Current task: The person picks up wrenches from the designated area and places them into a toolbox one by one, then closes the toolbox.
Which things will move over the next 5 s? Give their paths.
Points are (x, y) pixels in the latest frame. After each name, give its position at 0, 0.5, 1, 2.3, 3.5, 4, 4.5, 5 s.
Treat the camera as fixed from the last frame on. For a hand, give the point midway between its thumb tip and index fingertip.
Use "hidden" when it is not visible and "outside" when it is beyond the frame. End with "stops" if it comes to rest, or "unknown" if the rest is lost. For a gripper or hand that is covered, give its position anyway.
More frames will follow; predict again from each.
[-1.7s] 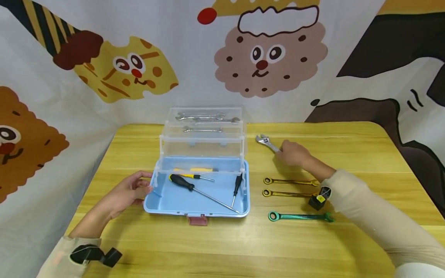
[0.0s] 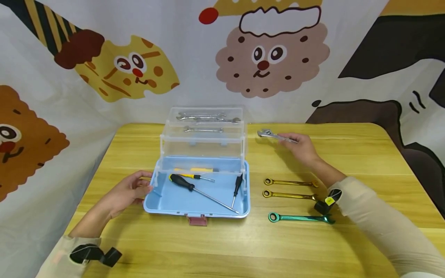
silver adjustable wrench: (277, 137) (278, 127) (271, 121) (226, 124) (215, 130) (217, 136) stops
right hand: (281, 137) (282, 128) (275, 122) (230, 125) (231, 128) (232, 135) (234, 131) (244, 133)

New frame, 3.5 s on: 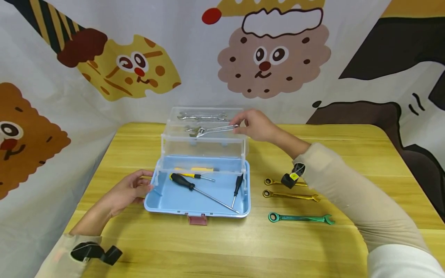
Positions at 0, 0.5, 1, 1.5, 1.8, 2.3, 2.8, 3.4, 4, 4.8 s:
smaller gold ratchet wrench: (286, 183) (286, 183) (286, 183) (286, 183) (286, 183) (286, 183) (286, 183) (286, 183) (293, 183) (299, 175)
right hand: (232, 128) (234, 135) (235, 131) (245, 133) (255, 142) (272, 159) (286, 174) (298, 180) (306, 186) (307, 173)

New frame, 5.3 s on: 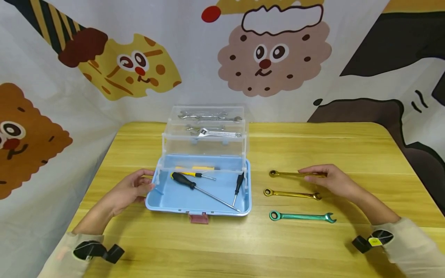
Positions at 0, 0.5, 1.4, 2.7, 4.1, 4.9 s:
smaller gold ratchet wrench: (298, 174) (297, 173) (297, 163) (270, 146) (223, 144) (214, 145)
right hand: (304, 175) (304, 175) (304, 165) (277, 148) (228, 146) (225, 144)

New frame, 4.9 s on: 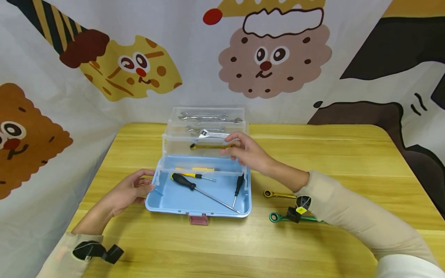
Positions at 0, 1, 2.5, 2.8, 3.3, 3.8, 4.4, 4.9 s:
right hand: (225, 145) (224, 152) (240, 169) (253, 176) (273, 181) (287, 187) (298, 189) (302, 196)

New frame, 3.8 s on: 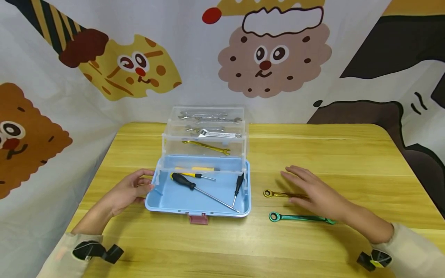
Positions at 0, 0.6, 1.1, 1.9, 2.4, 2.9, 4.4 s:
larger gold ratchet wrench: (289, 195) (289, 195) (291, 194) (293, 181) (296, 177) (294, 176) (273, 155)
right hand: (287, 187) (298, 188) (302, 195) (303, 183) (302, 178) (300, 177) (281, 157)

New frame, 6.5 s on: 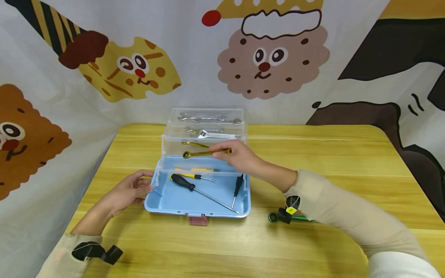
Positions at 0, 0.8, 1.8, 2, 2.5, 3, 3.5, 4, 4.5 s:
larger gold ratchet wrench: (207, 153) (200, 152) stops
right hand: (211, 153) (217, 150) (218, 159) (219, 162) (234, 179) (262, 195) (285, 205) (300, 205) (313, 213)

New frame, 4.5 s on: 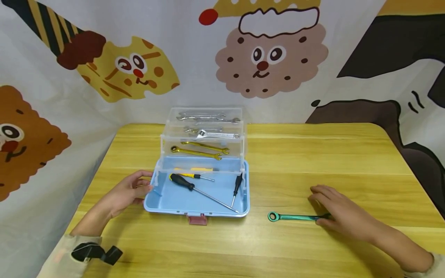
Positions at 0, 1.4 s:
green ratchet wrench: (300, 217) (306, 209)

